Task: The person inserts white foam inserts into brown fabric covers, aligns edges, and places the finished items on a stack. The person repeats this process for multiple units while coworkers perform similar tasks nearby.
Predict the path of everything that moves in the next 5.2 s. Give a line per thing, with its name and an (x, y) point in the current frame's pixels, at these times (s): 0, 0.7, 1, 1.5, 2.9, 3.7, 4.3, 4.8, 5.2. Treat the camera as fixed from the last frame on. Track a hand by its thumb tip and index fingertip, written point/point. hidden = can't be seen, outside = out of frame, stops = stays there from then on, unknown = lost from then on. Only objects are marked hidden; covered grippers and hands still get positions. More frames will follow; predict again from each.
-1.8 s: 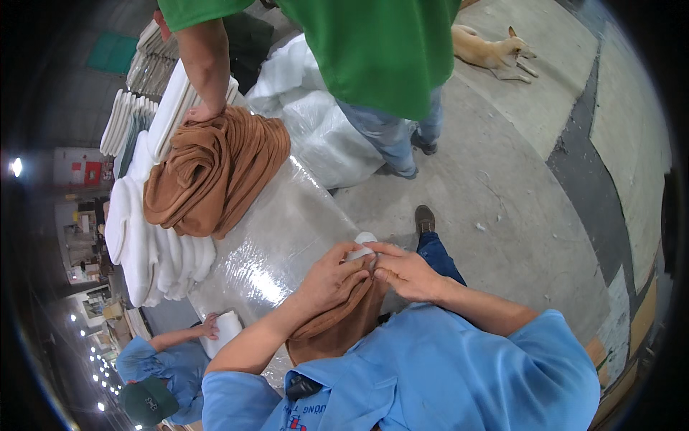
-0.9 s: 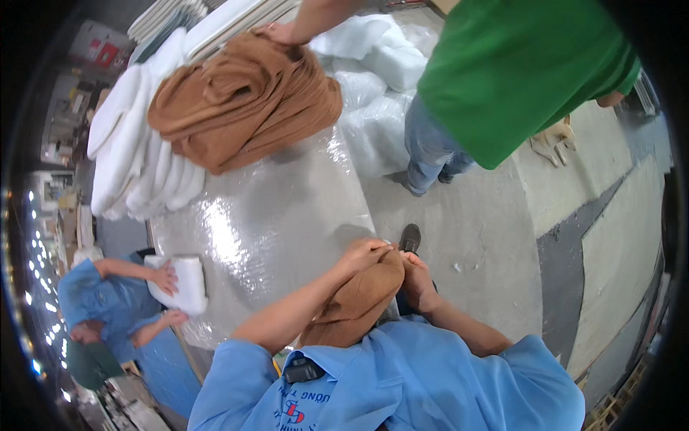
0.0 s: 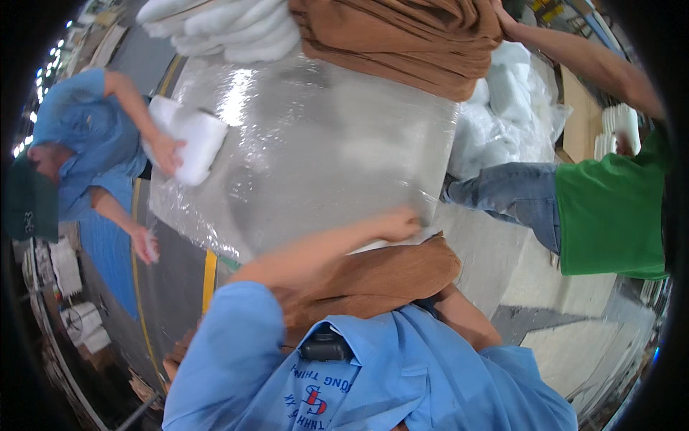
brown fabric-covered cushion: (361, 283) (365, 288) (376, 270) (356, 274) (363, 246) (382, 265) (400, 298) (386, 289) (386, 294)
left hand: (418, 231)/(411, 230) (339, 265)/(325, 264) (272, 246)/(272, 247) (336, 296)/(340, 270) (332, 204)/(339, 205) (374, 189)/(372, 197) (436, 239)/(428, 239) (436, 245)/(431, 241) (438, 253)/(429, 253)
right hand: (416, 236)/(403, 242) (428, 238)/(422, 244) (448, 223)/(448, 228) (334, 251)/(346, 244) (371, 204)/(358, 197) unknown

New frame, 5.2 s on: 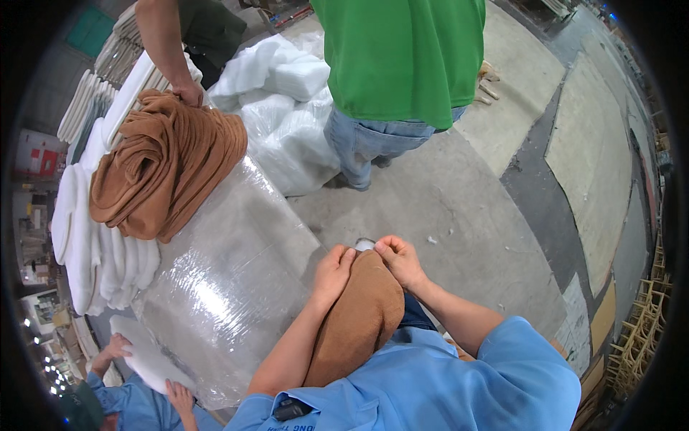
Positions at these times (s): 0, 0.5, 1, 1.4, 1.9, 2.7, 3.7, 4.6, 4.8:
brown fabric-covered cushion: (356, 317) (369, 315) (382, 312) (390, 314) (395, 309) (372, 323) (365, 315) (230, 359) (256, 369)
left hand: (351, 250)/(352, 255) (362, 247)/(360, 254) (373, 244)/(369, 256) (379, 245)/(374, 256) (382, 239)/(380, 249) (354, 277)/(346, 283) (272, 320)/(274, 317) (236, 388)/(204, 365) (256, 401)/(223, 376)
right hand: (376, 243)/(372, 248) (384, 245)/(381, 250) (387, 244)/(390, 251) (389, 257)/(385, 261) (394, 247)/(392, 252) (390, 239)/(382, 250) (364, 256)/(374, 256) (308, 296)/(303, 281) (283, 293)/(281, 275)

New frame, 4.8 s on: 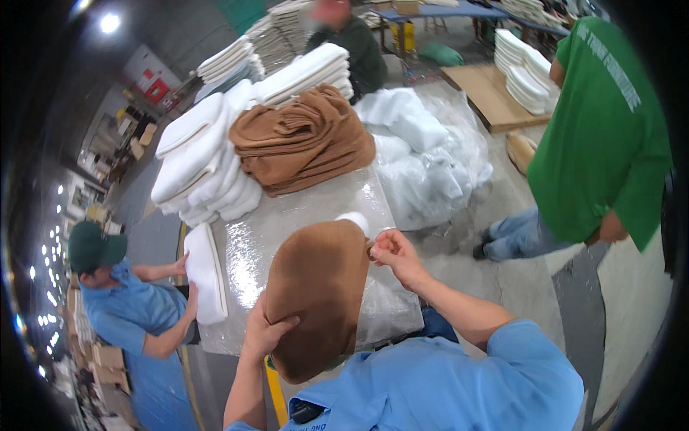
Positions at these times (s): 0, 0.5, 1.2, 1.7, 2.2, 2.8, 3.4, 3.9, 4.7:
brown fabric-covered cushion: (317, 296) (348, 290) (374, 284) (382, 281) (397, 282) (398, 290) (420, 300) (435, 296) (410, 292)
left hand: (298, 320)/(285, 288) (325, 311)/(318, 283) (426, 223)/(423, 231) (415, 262)/(410, 254) (433, 260)/(424, 253) (428, 256)/(423, 262) (425, 253)/(419, 259) (441, 254)/(437, 260) (423, 253)/(420, 266)
right hand: (373, 251)/(375, 240) (401, 247)/(402, 249) (411, 264)/(407, 266) (412, 267)/(406, 269) (430, 269)/(424, 273) (427, 260)/(419, 259) (419, 264)/(414, 267) (438, 260)/(431, 262) (438, 254)/(427, 265)

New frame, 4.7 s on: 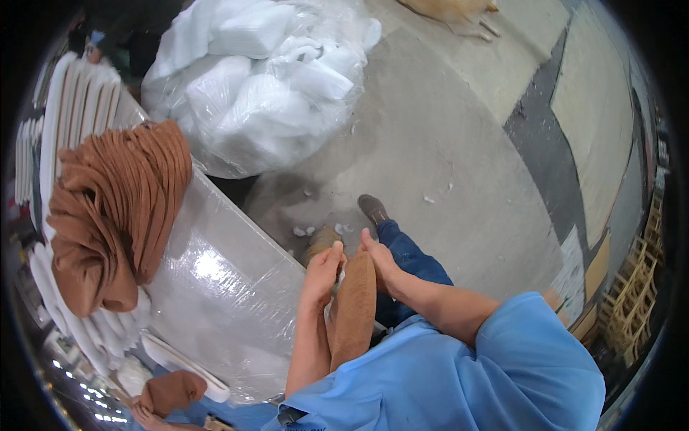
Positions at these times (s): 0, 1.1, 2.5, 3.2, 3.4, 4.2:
brown fabric-covered cushion: (353, 310) (363, 333) (339, 341) (350, 342) (345, 340) (350, 350)
left hand: (342, 245)/(346, 264) (339, 349)/(345, 340) (305, 348)/(306, 345) (318, 356)/(319, 354) (310, 354)/(310, 352) (340, 387)/(343, 373)
right hand: (362, 228)/(355, 251) (349, 231)/(359, 259) (305, 321)/(303, 304) (312, 311)/(313, 299) (303, 307)/(303, 297) (339, 312)/(361, 278)

